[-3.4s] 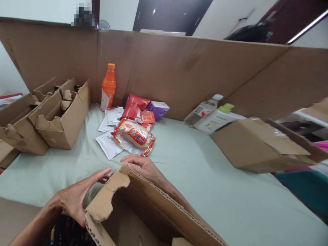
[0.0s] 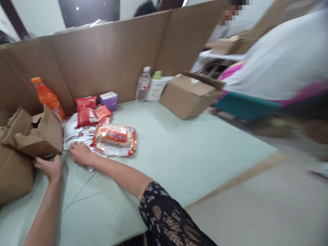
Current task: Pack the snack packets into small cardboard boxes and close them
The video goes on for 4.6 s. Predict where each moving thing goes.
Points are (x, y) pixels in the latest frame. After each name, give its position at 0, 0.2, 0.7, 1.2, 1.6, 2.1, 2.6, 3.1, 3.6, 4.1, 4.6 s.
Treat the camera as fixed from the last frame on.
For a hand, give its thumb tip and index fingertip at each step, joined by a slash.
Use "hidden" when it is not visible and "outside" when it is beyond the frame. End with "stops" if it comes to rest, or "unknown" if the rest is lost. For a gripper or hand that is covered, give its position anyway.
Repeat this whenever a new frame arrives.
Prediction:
cardboard box with taped flap: (190, 96) (190, 96) (190, 96) (190, 96) (188, 94) (187, 96) (192, 119) (201, 160) (180, 167) (177, 170) (196, 190)
left hand: (52, 151)/(40, 150) (59, 154)/(39, 151) (60, 156)/(44, 153) (80, 163)/(70, 156) (85, 169)/(81, 158) (86, 170)/(86, 162) (85, 169)/(82, 159) (83, 166)/(77, 156) (98, 192)/(90, 167) (137, 198)/(120, 146) (165, 238)/(134, 159)
right hand: (72, 156)/(72, 154) (75, 164)/(75, 159) (164, 115)/(159, 108) (195, 94)/(209, 87) (188, 96)/(199, 89) (192, 95)/(194, 90) unknown

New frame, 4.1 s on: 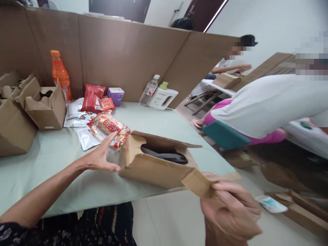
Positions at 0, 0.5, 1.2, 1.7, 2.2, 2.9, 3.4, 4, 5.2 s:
cardboard box with taped flap: (158, 161) (168, 173) (118, 172) (104, 178) (108, 179) (111, 174) (118, 168) (121, 167) (122, 165)
bunch of white packets: (164, 156) (164, 156) (164, 156) (164, 156) (164, 156) (109, 164) (115, 163) (141, 138) hidden
left hand: (121, 171)/(117, 132) (135, 201)/(127, 143) (88, 193)/(74, 154) (84, 196)/(74, 156) (88, 201)/(93, 185) (88, 193)/(91, 184) (84, 189)/(91, 177) (85, 181)/(83, 160) (82, 180)/(83, 162)
right hand: (216, 186)/(215, 190) (236, 194)/(233, 199) (187, 200)/(178, 182) (140, 192)/(125, 190) (126, 180)/(116, 178) (115, 159)/(109, 165) (122, 161)/(116, 166) (152, 138)/(149, 136) unknown

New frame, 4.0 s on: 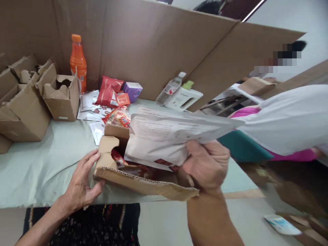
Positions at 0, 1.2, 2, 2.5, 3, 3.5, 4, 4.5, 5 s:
cardboard box with taped flap: (141, 167) (143, 166) (147, 166) (148, 163) (141, 164) (141, 164) (140, 164) (142, 166) (143, 168)
bunch of white packets: (167, 139) hidden (125, 118) (122, 120) stops
red and cream snack packet: (131, 165) (131, 165) (131, 165) (131, 165) (131, 165) (131, 165) (122, 158) (128, 158) (130, 160)
left hand: (99, 176)/(100, 154) (96, 175)/(100, 157) (98, 173)/(103, 153) (101, 172)/(109, 163) (101, 176)/(109, 165) (101, 177)/(109, 164) (105, 174)/(109, 167) (104, 175)/(108, 162) (110, 181)/(105, 148)

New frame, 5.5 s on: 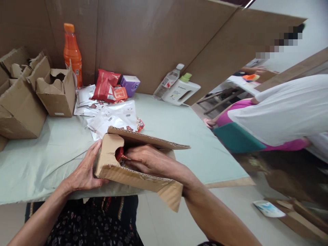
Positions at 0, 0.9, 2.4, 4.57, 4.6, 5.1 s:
red and cream snack packet: (125, 158) (129, 157) (129, 160) (116, 127) stops
right hand: (126, 161)/(130, 170) (130, 157)/(128, 164) (134, 161)/(126, 166) (126, 120)/(123, 121) stops

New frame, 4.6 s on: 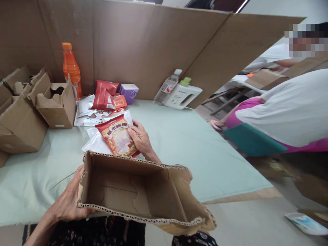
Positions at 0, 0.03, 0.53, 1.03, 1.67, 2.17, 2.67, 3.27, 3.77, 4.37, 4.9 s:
cardboard box with taped flap: hidden hidden hidden hidden (133, 184) (132, 184) (130, 182) (130, 181) (128, 181) (126, 180) (125, 180)
red and cream snack packet: (118, 137) (118, 137) (116, 136) (114, 135) (114, 135) (113, 135) (112, 133) stops

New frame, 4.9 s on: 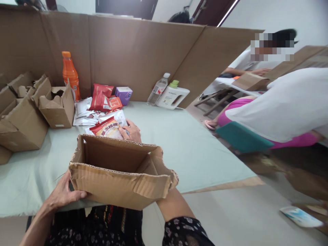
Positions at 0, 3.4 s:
cardboard box with taped flap: (120, 172) (129, 184)
red and cream snack packet: (108, 131) (124, 152)
left hand: (86, 192)/(85, 169) (85, 194)/(85, 161)
right hand: (119, 129)/(118, 130) (131, 167)/(128, 171)

